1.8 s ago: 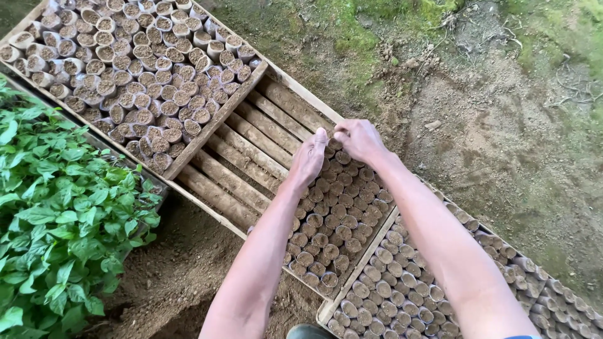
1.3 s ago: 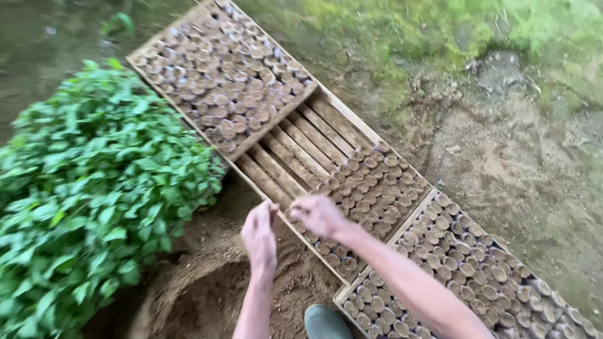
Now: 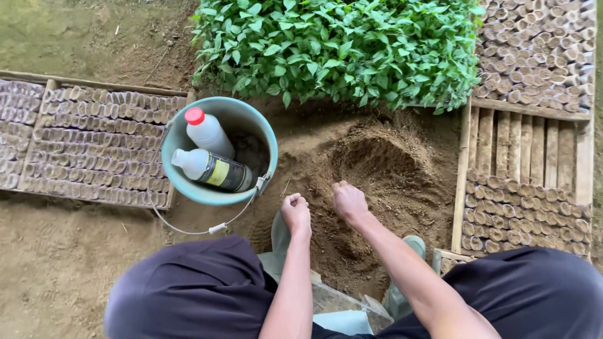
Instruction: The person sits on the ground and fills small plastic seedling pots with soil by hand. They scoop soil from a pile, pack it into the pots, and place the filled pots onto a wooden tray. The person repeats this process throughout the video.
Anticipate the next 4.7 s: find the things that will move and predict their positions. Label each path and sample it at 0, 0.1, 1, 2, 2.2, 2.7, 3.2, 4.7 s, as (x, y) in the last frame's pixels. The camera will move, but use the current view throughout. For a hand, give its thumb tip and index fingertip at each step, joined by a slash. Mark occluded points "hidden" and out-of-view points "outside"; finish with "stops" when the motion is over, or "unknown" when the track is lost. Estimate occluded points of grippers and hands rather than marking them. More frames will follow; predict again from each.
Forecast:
small clear plastic seedling pot: hidden hidden (352, 184) (346, 184) (338, 184) (328, 185) (322, 185) (330, 185)
left hand: (301, 200)/(300, 195) (301, 200)/(300, 195) (346, 190)/(343, 179) (341, 189)/(342, 189) (333, 191)/(335, 190) (325, 192)/(326, 191) (320, 191)/(320, 190) (326, 192)/(328, 191)
right hand: (334, 196)/(337, 195) (324, 190)/(332, 188) (357, 185)/(355, 181) (368, 188)/(364, 190) (370, 185)/(363, 188) (375, 181)/(365, 184) (376, 194)/(374, 197) (342, 224)/(346, 234)

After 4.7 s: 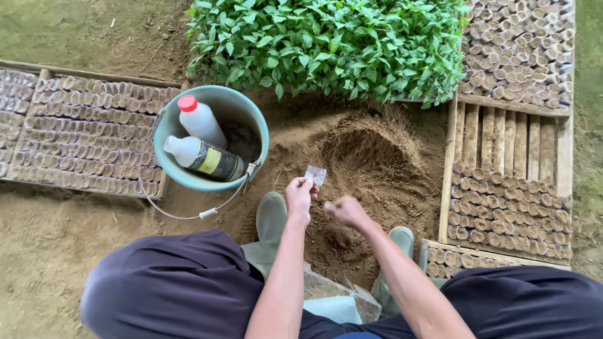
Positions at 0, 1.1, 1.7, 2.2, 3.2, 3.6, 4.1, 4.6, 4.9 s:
small clear plastic seedling pot: (316, 175) (331, 181) stops
left hand: (312, 182)/(313, 181) (327, 189)/(324, 177) (327, 183)/(327, 187) (333, 185)/(328, 177) (330, 191)/(323, 179) (328, 191)/(324, 177) (326, 191)/(324, 178) (336, 197)/(330, 177) (336, 191)/(329, 177)
right hand: (326, 213)/(331, 223) (336, 183)/(336, 184) (336, 184)/(339, 184) (335, 185)/(335, 185) (336, 184)/(336, 185) (339, 186)/(338, 186) (338, 185)/(337, 185) (340, 184)/(337, 181) (337, 187)/(333, 183)

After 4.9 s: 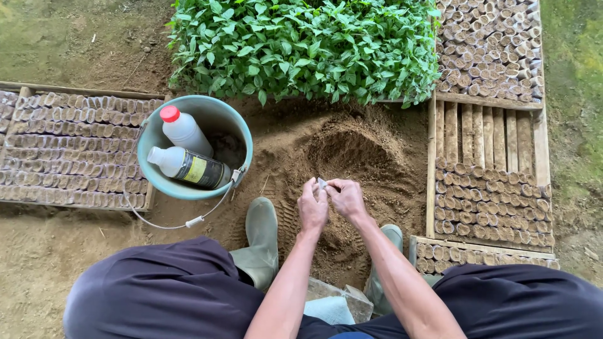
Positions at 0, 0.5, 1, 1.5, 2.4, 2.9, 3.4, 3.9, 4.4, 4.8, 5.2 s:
small clear plastic seedling pot: (321, 185) (315, 190) (306, 193) (310, 191) (315, 192) (316, 193) (318, 197) (319, 202) (310, 197) stops
left hand: (324, 193)/(316, 181) (316, 195)/(317, 195) (304, 195)/(307, 195) (310, 195)/(313, 196) (317, 195)/(320, 193) (317, 197)/(319, 194) (318, 196)/(321, 194) (307, 196)/(314, 201) (304, 191)/(310, 186) stops
right hand: (324, 189)/(320, 186) (322, 191)/(321, 190) (318, 221)/(326, 211) (326, 191)/(323, 188) (324, 189)/(320, 186) (326, 190)/(321, 187) (328, 201)/(323, 196) (325, 202)/(324, 201) (325, 192)/(325, 188) (317, 223)/(319, 204) (325, 210)/(324, 208)

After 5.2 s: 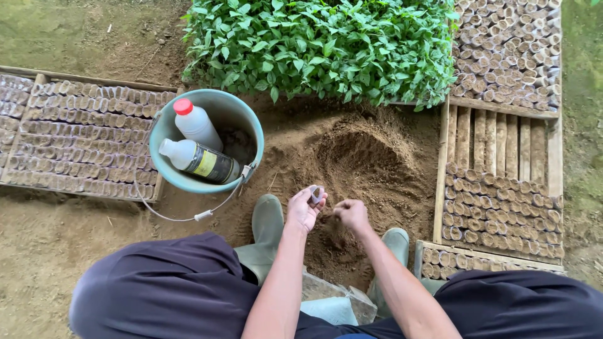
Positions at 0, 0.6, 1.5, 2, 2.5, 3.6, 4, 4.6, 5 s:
right hand: (332, 210)/(331, 208) (331, 186)/(327, 183) (335, 187)/(329, 183) (332, 189)/(328, 181) (326, 227)/(338, 204) (339, 182)/(336, 182) (339, 184)/(333, 181) (337, 185)/(330, 178) (337, 199)/(328, 187)

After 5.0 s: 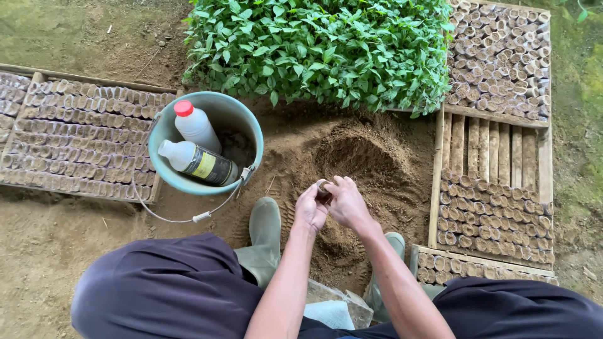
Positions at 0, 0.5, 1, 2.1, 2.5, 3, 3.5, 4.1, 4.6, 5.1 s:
right hand: (335, 201)/(326, 189) (324, 215)/(330, 195) (329, 228)/(327, 229) (333, 181)/(325, 175) (329, 183)/(328, 175) (325, 182)/(327, 171) (331, 178)/(327, 171) (326, 177)/(322, 170) (330, 177)/(324, 176) (328, 175)/(323, 178)

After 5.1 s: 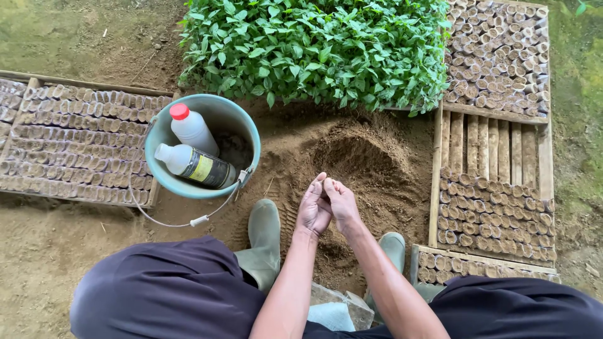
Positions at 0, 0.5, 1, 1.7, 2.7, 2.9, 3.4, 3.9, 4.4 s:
small clear plastic seedling pot: (324, 192) (316, 196) (320, 192) (334, 196) (355, 189) (361, 186) (397, 161) (435, 162) (458, 175)
left hand: (316, 182)/(321, 174) (307, 190)/(311, 185) (309, 185)/(316, 179) (326, 185)/(330, 179) (348, 180)/(352, 172) (351, 177)/(356, 170) (384, 149)/(399, 146) (420, 149)/(433, 149) (448, 161)/(455, 170)
right hand: (326, 178)/(321, 180) (323, 215)/(328, 207) (332, 236)/(329, 234) (335, 195)/(331, 190) (357, 172)/(357, 169) (365, 169)/(365, 168) (432, 150)/(431, 147) (449, 150)/(447, 147) (465, 173)/(463, 168)

